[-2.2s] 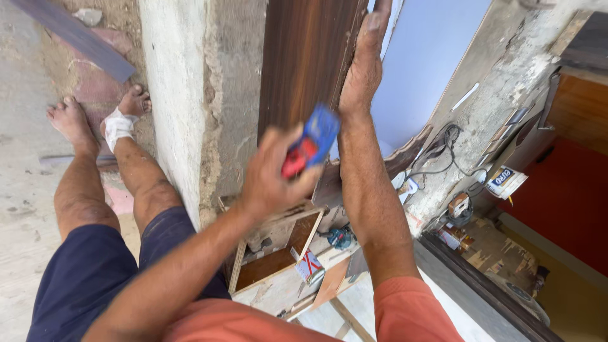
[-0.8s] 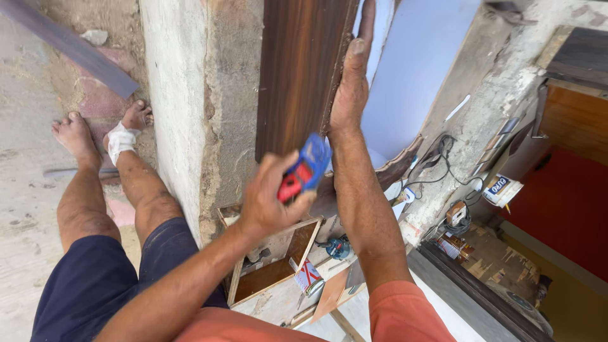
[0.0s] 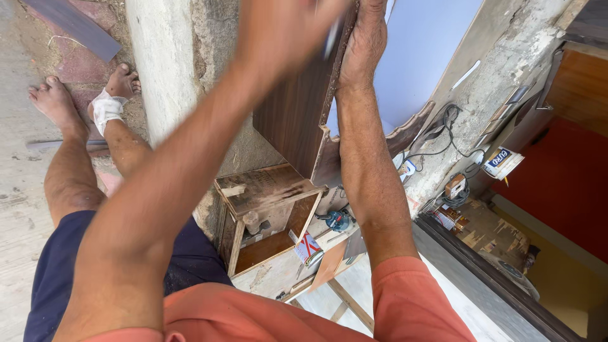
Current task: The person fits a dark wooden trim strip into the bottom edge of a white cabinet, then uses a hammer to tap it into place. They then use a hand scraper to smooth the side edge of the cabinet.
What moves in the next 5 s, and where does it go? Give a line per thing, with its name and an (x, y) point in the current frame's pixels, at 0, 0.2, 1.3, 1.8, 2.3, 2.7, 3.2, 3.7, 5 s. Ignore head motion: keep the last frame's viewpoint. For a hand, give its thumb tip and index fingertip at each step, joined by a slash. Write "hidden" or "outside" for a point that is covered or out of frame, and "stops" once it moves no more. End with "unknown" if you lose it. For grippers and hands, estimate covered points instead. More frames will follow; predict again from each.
blue and red hand plane: (333, 33) (324, 28) (308, 23) outside (9, 110) outside (9, 128) (227, 190) (278, 218)
left hand: (339, 28)/outside (337, 54)/outside (326, 38)/outside outside (22, 93)/(11, 83) outside outside (232, 196)/(231, 182) (120, 76)/(151, 62)
right hand: outside outside outside outside (295, 22)/outside outside (50, 221)/(70, 182) (96, 254)/(125, 243) (99, 150)/(139, 139)

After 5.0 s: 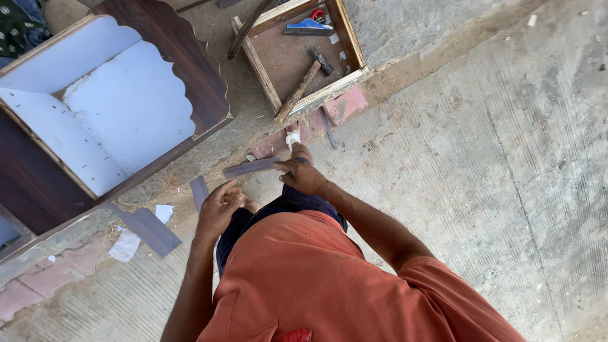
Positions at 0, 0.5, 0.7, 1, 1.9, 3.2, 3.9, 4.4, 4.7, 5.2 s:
long flat metal file: (249, 27) (249, 27) (249, 27) (257, 19) (340, 145) (381, 82) (384, 18) outside stops
left hand: (240, 199)/(233, 183) (265, 94)/(250, 76) (246, 66)/(224, 38) (241, 71)/(224, 48) (334, 170)/(324, 161) (399, 137)/(385, 134) (386, 47)/(374, 42) (389, 43)/(373, 44) (410, 146)/(396, 150) (373, 220)/(365, 220)
right hand: (281, 183)/(274, 167) (338, 81)/(333, 68) (355, 55)/(352, 40) (361, 54)/(356, 39) (358, 83)/(350, 72) (393, 31)/outside (394, 26)/outside (399, 25)/outside (396, 23)/outside (410, 93)/(402, 72)

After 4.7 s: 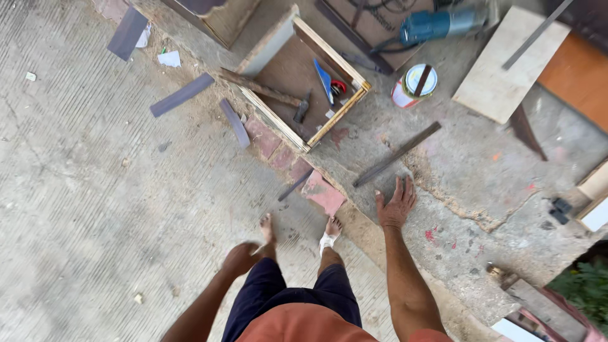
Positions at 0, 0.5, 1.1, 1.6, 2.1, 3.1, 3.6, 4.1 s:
dark wood cabinet with white interior: (209, 14) (209, 14) (209, 14) (209, 14) outside outside outside outside
left hand: (268, 251)/(264, 240) (183, 239)/(185, 234) (135, 180)/(134, 176) outside outside (162, 24)/(168, 30) (201, 50)/(209, 53) (124, 49)/(138, 44)
right hand: (377, 185)/(401, 167) (318, 227)/(338, 213) (224, 116)/(242, 101) (254, 3)/(282, 12) outside unknown

